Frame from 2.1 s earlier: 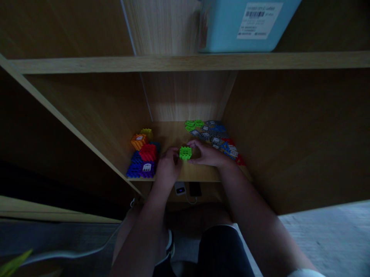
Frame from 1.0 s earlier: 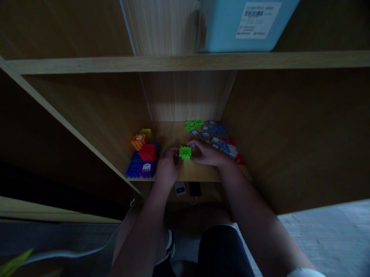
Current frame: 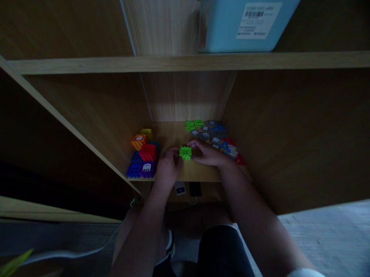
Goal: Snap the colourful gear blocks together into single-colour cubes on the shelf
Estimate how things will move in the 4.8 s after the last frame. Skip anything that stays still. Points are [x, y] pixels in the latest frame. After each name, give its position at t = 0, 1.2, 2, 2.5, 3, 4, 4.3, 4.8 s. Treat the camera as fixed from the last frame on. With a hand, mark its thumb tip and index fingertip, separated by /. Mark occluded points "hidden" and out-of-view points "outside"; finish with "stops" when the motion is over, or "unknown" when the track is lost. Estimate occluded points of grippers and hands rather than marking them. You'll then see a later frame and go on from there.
left hand: [179, 158]/[179, 150] [178, 159]/[178, 150] [176, 157]/[176, 150] [176, 158]/[178, 153] [177, 158]/[179, 156] [177, 158]/[179, 158] stops
right hand: [190, 158]/[187, 147] [189, 161]/[185, 146] [188, 158]/[185, 142] [188, 156]/[186, 141] [191, 137]/[189, 132] [188, 135]/[187, 130] [188, 135]/[188, 131] [189, 135]/[189, 134]

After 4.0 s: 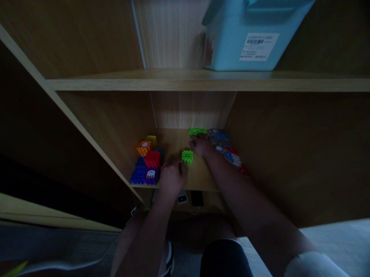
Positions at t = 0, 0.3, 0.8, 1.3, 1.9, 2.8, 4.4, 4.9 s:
green gear block: hidden hidden hidden hidden [203, 136] [184, 149] [188, 152] [186, 153]
left hand: [181, 165]/[183, 165] [183, 166]/[185, 166] [183, 167]/[185, 166] [183, 166]/[185, 166] [181, 165]/[184, 163] [184, 165]/[183, 156] unknown
right hand: [191, 142]/[191, 137] [192, 142]/[192, 139] [193, 143]/[193, 141] [198, 140]/[194, 138] [201, 134]/[201, 133] [190, 158]/[190, 153] [192, 157]/[193, 156] [191, 157]/[193, 156]

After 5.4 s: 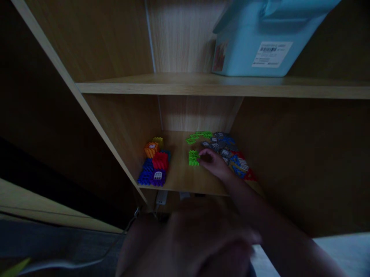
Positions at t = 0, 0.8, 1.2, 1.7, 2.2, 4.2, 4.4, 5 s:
green gear block: [191, 140] [191, 140] [191, 140] [191, 140] [191, 140] hidden [191, 140] [199, 136]
left hand: [231, 231]/[233, 226] [187, 166]/[189, 161] [188, 167]/[191, 163] [189, 167]/[191, 163] [188, 167]/[191, 163] [190, 166]/[193, 166] [190, 166]/[192, 166] [189, 165]/[191, 161]

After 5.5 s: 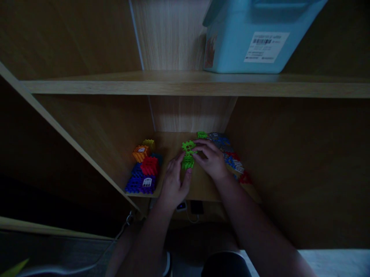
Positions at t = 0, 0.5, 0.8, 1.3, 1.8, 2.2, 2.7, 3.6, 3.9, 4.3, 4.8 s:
green gear block: [188, 147] [187, 150] [189, 155] [188, 158] [188, 159] [188, 159] [188, 159] hidden hidden hidden hidden
green gear block: hidden hidden hidden hidden hidden [195, 148] [195, 149] [188, 158] stops
left hand: [189, 170]/[187, 153] [187, 169]/[182, 152] [184, 167]/[179, 155] [181, 168]/[181, 159] stops
right hand: [194, 153]/[191, 152] [189, 158]/[190, 155] [191, 161]/[192, 153] [190, 164]/[190, 156] [190, 165]/[189, 157] [199, 151]/[197, 148] [199, 154]/[197, 152] [190, 163]/[191, 154] [190, 163]/[191, 154] [190, 163]/[190, 155] [191, 157]/[192, 151]

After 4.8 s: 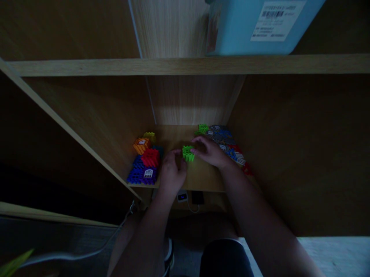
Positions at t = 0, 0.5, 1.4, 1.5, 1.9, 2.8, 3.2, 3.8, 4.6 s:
green gear block: [198, 134] [198, 134] [198, 133] [199, 133] [195, 134] [197, 129] [195, 141] [188, 140] [182, 141]
left hand: [182, 160]/[182, 152] [182, 160]/[181, 152] [182, 160]/[182, 153] [182, 160]/[182, 153] [182, 160]/[182, 152] [182, 160]/[182, 152] [191, 165]/[196, 152] [197, 170]/[191, 146] [199, 172]/[187, 146]
right hand: [192, 149]/[193, 143] [195, 138]/[197, 136] [196, 139]/[196, 138] [195, 139]/[196, 138] [191, 140]/[192, 139] [200, 131]/[197, 129] [194, 136]/[194, 134] [192, 143]/[187, 133] [189, 147]/[187, 135]

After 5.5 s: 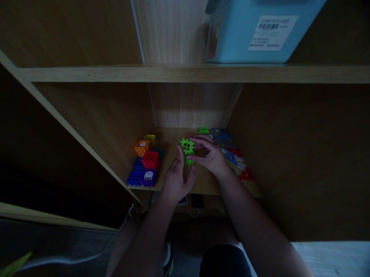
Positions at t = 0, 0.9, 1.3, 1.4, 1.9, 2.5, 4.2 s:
stack of green gear blocks: [189, 160] [189, 160] [189, 160] [189, 160] [188, 157] [187, 155] [177, 149]
left hand: [193, 169]/[180, 145] [183, 164]/[181, 152] [184, 164]/[181, 153] [184, 164]/[181, 153] [182, 164]/[180, 152] stops
right hand: [187, 159]/[188, 140] [190, 157]/[190, 143] [190, 158]/[189, 144] [190, 158]/[189, 144] [192, 166]/[189, 145] [190, 164]/[189, 144] unknown

